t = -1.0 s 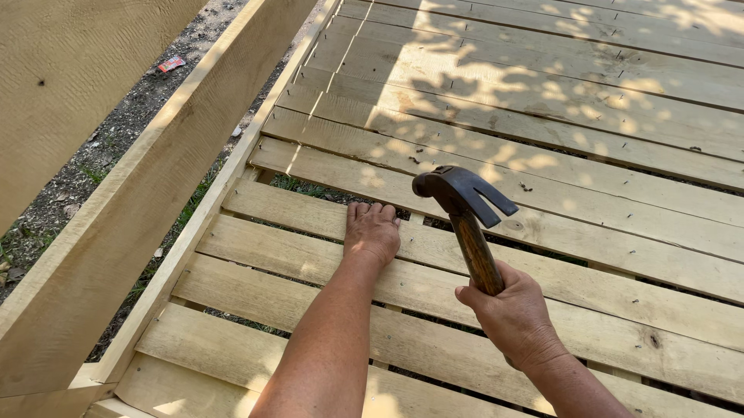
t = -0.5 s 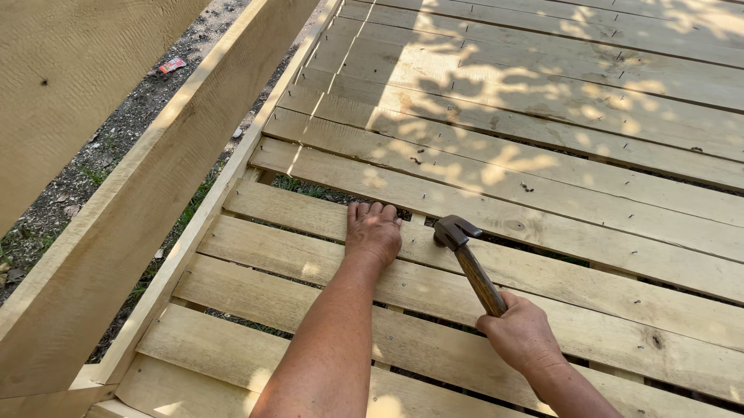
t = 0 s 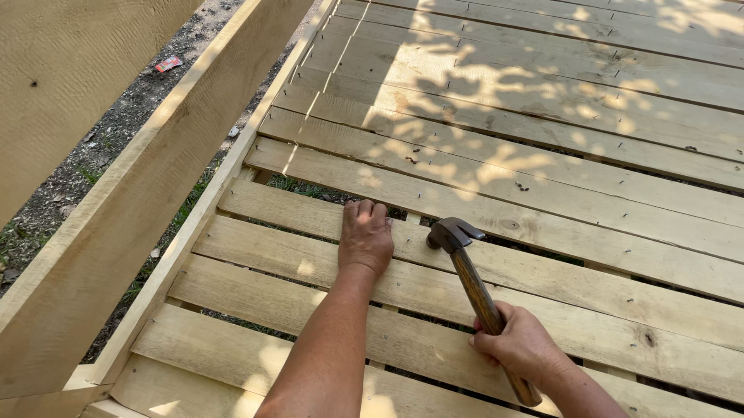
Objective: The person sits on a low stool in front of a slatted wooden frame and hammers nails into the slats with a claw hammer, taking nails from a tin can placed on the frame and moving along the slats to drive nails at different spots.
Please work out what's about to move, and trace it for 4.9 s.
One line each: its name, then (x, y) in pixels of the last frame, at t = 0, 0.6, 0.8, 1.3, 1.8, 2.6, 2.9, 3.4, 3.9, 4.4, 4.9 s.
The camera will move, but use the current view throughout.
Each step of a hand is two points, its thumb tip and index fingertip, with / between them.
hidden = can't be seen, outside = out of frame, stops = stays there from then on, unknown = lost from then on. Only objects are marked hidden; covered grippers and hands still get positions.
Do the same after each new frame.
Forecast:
claw hammer with wooden handle: (470, 279) (462, 264) (466, 240) (458, 252) (448, 263) (437, 262) (461, 217) (461, 229) (464, 243) (468, 217) (469, 215)
left hand: (383, 220)/(380, 215) (373, 245)/(354, 216) (373, 245)/(355, 216) (374, 244)/(356, 215) (375, 245)/(355, 215) (375, 244)/(355, 212) (376, 245)/(356, 213) (374, 243)/(356, 211) (365, 235)/(357, 212) (384, 199)/(393, 155) (386, 202)/(395, 175)
right hand: (472, 335)/(480, 334) (461, 311)/(480, 329) (461, 295)/(479, 311) (456, 301)/(472, 318) (444, 304)/(465, 321) (444, 313)/(463, 325) (447, 280)/(465, 297) (456, 288)/(474, 303) (442, 283)/(459, 296) (439, 251)/(452, 261) (440, 250)/(452, 259)

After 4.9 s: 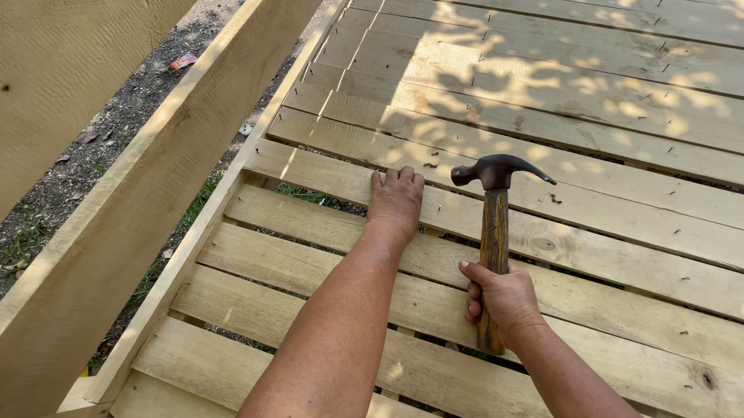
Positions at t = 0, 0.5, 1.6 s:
left hand: (403, 208)/(412, 178) (396, 204)/(412, 177) (424, 188)/(413, 184)

